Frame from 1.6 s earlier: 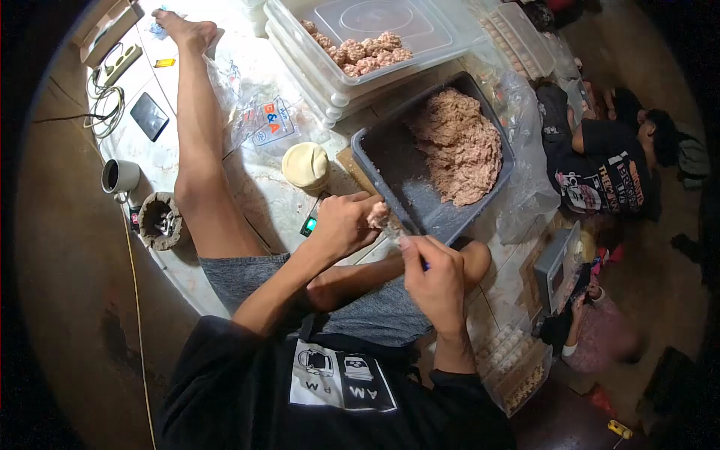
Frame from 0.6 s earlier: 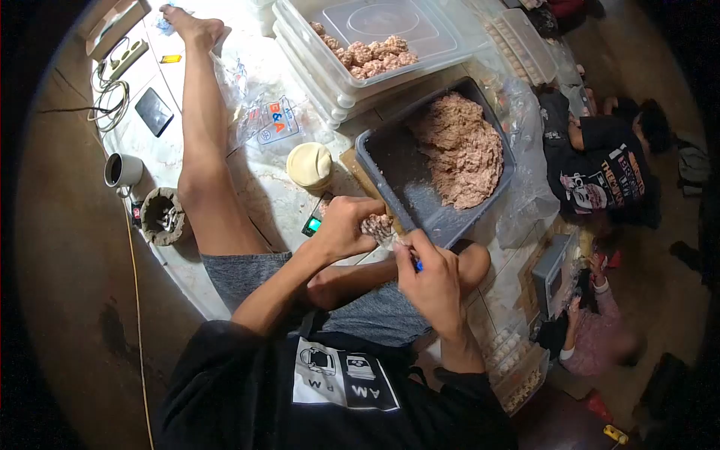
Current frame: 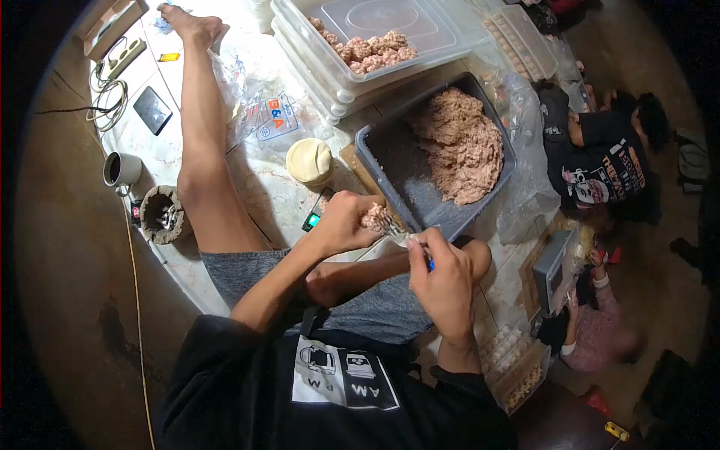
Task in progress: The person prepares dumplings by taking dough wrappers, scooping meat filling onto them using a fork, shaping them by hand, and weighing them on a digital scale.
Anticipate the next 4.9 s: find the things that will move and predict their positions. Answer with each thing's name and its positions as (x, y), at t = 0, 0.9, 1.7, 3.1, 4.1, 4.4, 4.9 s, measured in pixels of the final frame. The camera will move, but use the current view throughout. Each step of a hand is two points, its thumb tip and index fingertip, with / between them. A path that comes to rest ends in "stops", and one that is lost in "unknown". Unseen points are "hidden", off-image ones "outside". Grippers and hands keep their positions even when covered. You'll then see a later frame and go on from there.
blue-handled metal fork: (405, 240) (487, 190) (395, 236) (409, 183) stops
open-topped meat dumpling: (375, 217) (357, 202) (372, 219) (279, 213) (330, 209) (330, 209) (328, 110)
open-topped meat dumpling: (324, 206) hidden hidden (328, 212) (330, 29) (345, 33) (345, 33)
left hand: (376, 228)/(371, 220) (385, 223)/(373, 208) (379, 228)/(371, 215) (310, 206)/(297, 199) (316, 200)/(306, 192) (291, 178)/(290, 183) (277, 180)/(278, 185)
right hand: (407, 244)/(417, 247) (490, 190)/(490, 191) (403, 238)/(410, 240) (323, 211)/(328, 204) (321, 13)/(349, 6) (335, 199)/(329, 184) (352, 152)/(342, 138)

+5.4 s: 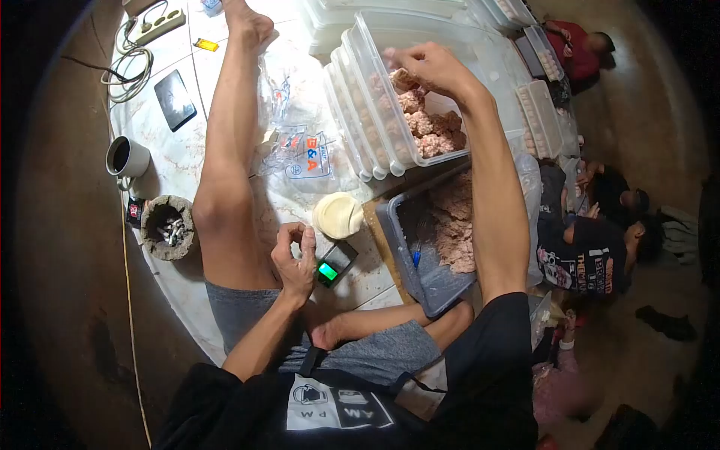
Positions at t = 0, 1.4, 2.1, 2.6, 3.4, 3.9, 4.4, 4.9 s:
blue-handled metal fork: (416, 247) (438, 233) hidden hidden (441, 292) (412, 305) (416, 303) (455, 259)
dough wrapper with meat filling: hidden (343, 218) (330, 200) (396, 237) (384, 259) (384, 270) (383, 268) (379, 261)
left hand: (308, 228)/(306, 233) (346, 213)/(351, 206) (338, 192)/(348, 192) (413, 245)/(409, 239) (380, 237)/(396, 244) (368, 236)/(395, 256) (368, 231)/(398, 259) (372, 235)/(394, 250)
right hand: (385, 54)/(395, 64) (434, 247)/(433, 246) (422, 221)/(422, 221) (442, 224)/(441, 226) (442, 295)/(439, 290) (416, 308)/(414, 309) (415, 311)/(413, 308) (454, 274)/(452, 272)

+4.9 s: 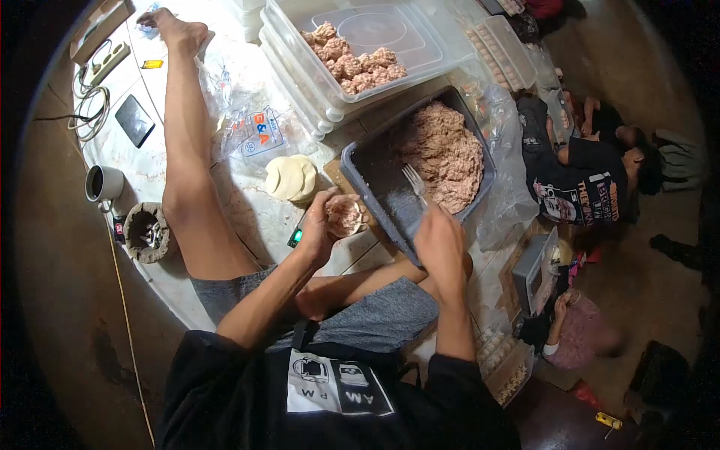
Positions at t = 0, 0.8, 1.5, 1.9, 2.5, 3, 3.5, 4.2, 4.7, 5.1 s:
blue-handled metal fork: (422, 195) (370, 247) (382, 249) (418, 220) (387, 231) (381, 252) (383, 257) (404, 249) (381, 254) (453, 218)
dough wrapper with meat filling: (344, 215) (339, 217) (350, 225) (347, 221) (341, 212) (348, 217) (354, 228) (339, 211) (357, 222) (351, 217)
left hand: (330, 189)/(359, 200) (311, 189)/(350, 201) (330, 187)/(367, 211) (330, 182)/(364, 196) (363, 222)/(353, 213) (385, 239)/(360, 218) (380, 242)/(363, 229) (381, 242)/(359, 225) (358, 232)/(353, 218) (372, 232)/(355, 222)
right hand: (428, 213)/(426, 212) (376, 252)/(379, 256) (388, 250)/(390, 256) (400, 235)/(403, 229) (382, 241)/(377, 237) (385, 258)/(382, 249) (389, 259)/(386, 251) (407, 263)/(404, 256) (385, 258)/(386, 255) (451, 219)/(452, 215)

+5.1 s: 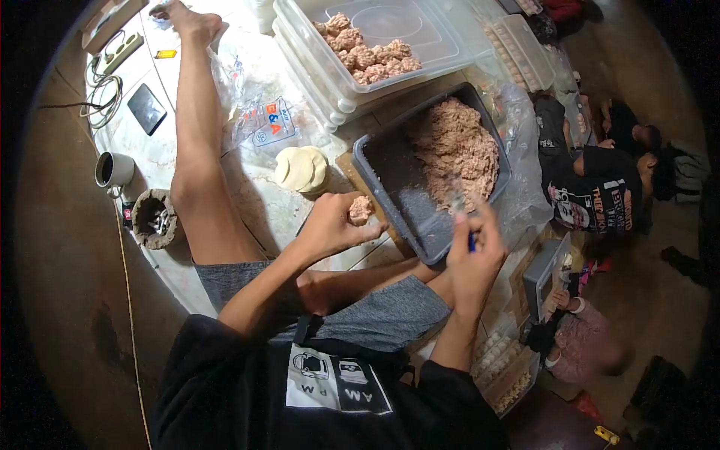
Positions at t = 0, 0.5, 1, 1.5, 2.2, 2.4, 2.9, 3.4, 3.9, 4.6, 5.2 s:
blue-handled metal fork: (465, 216) (398, 245) (399, 243) (480, 199) (406, 245) (439, 239) (467, 215) (425, 203) (393, 194) (408, 192) (409, 185)
dough wrapper with meat filling: (360, 210) (363, 216) (369, 218) (358, 210) (369, 213) (360, 219) (341, 209) (361, 205) (338, 229) (324, 215) (324, 215)
dough wrapper with meat filling: hidden hidden hidden hidden hidden hidden hidden hidden (288, 166) (250, 145) (244, 147)
left hand: (380, 227)/(364, 216) (376, 220)/(363, 218) (371, 221)/(363, 213) (385, 225)/(370, 218) (377, 226)/(368, 214) (384, 231)/(370, 217) (372, 218)/(359, 205) (379, 232)/(357, 148) (295, 171)/(282, 158) (254, 132)/(268, 130) (254, 136)/(263, 128)
right hand: (462, 217)/(464, 213) (403, 251)/(407, 248) (398, 248)/(403, 246) (482, 193)/(483, 193) (414, 245)/(421, 246) (427, 239)/(433, 242) (473, 220)/(474, 218) (355, 224)/(377, 165) (335, 233)/(334, 217) (404, 189)/(415, 187) (419, 151)/(421, 164)

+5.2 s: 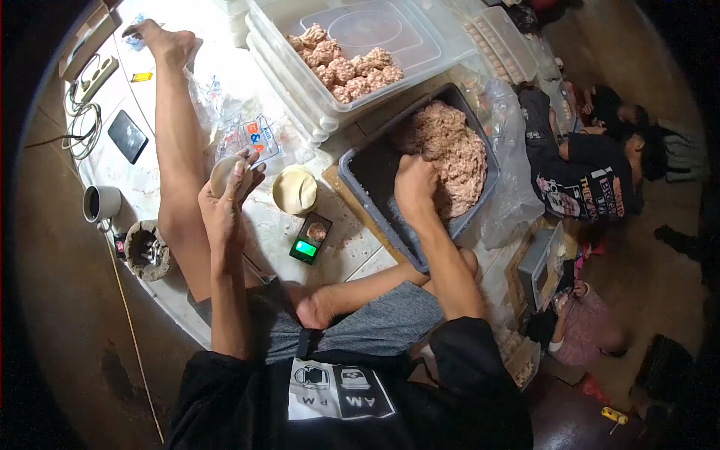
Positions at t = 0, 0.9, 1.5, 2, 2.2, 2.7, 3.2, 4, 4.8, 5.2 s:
blue-handled metal fork: (397, 194) (398, 184) (379, 245) (390, 249) (388, 255) (411, 225) (414, 186) (357, 243) (406, 232) (368, 272)
dough wrapper with meat filling: (228, 175) (236, 177) (343, 222) (311, 206) (331, 210) (282, 193) (304, 204) (324, 219) (368, 251) (345, 239)
left hand: (238, 164)/(245, 153) (248, 169)/(252, 151) (352, 214)/(359, 209) (314, 186)/(335, 188) (309, 184)/(350, 197) (237, 175)/(295, 168) (276, 178)/(323, 172) (277, 185)/(343, 199) (375, 260)/(370, 241) (367, 246)/(363, 223)
right hand: (405, 159)/(408, 172) (402, 188)/(404, 186) (377, 248)/(378, 252) (393, 251)/(398, 250) (387, 257)/(393, 257) (412, 225)/(414, 226) (419, 193)/(421, 187) (368, 253)/(369, 248) (396, 235)/(394, 242) (369, 260)/(360, 253)

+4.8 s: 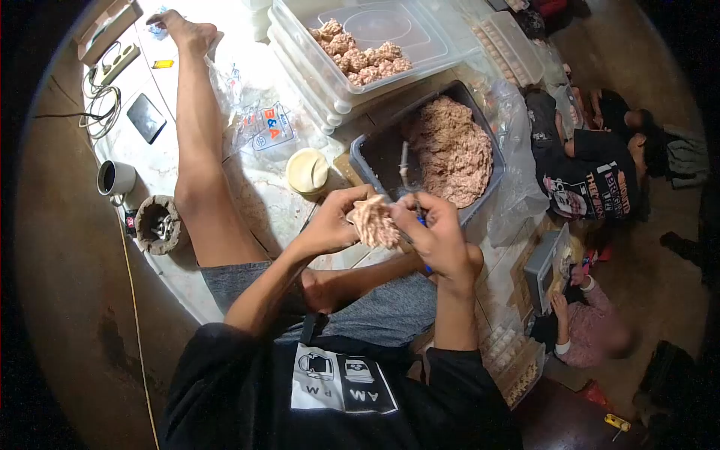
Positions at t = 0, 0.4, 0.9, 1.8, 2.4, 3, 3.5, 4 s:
blue-handled metal fork: (413, 202) (375, 249) (390, 237) (415, 239) (415, 230) (424, 229) (474, 204) (435, 222)
dough wrapper with meat filling: (376, 222) (354, 211) (356, 215) (348, 207) (354, 196) (362, 212) (352, 200) (364, 204)
left hand: (383, 232)/(379, 214) (375, 218)/(372, 197) (379, 231)/(371, 209) (385, 231)/(367, 204) (384, 216)/(359, 203) (367, 218)/(361, 209) (378, 211)/(366, 206) (382, 220)/(374, 208)
right hand: (403, 205)/(401, 213) (377, 236)/(368, 231) (394, 242)/(390, 233) (413, 242)/(410, 245) (419, 232)/(415, 234) (432, 233)/(432, 233) (474, 202)/(474, 204) (435, 221)/(441, 227)

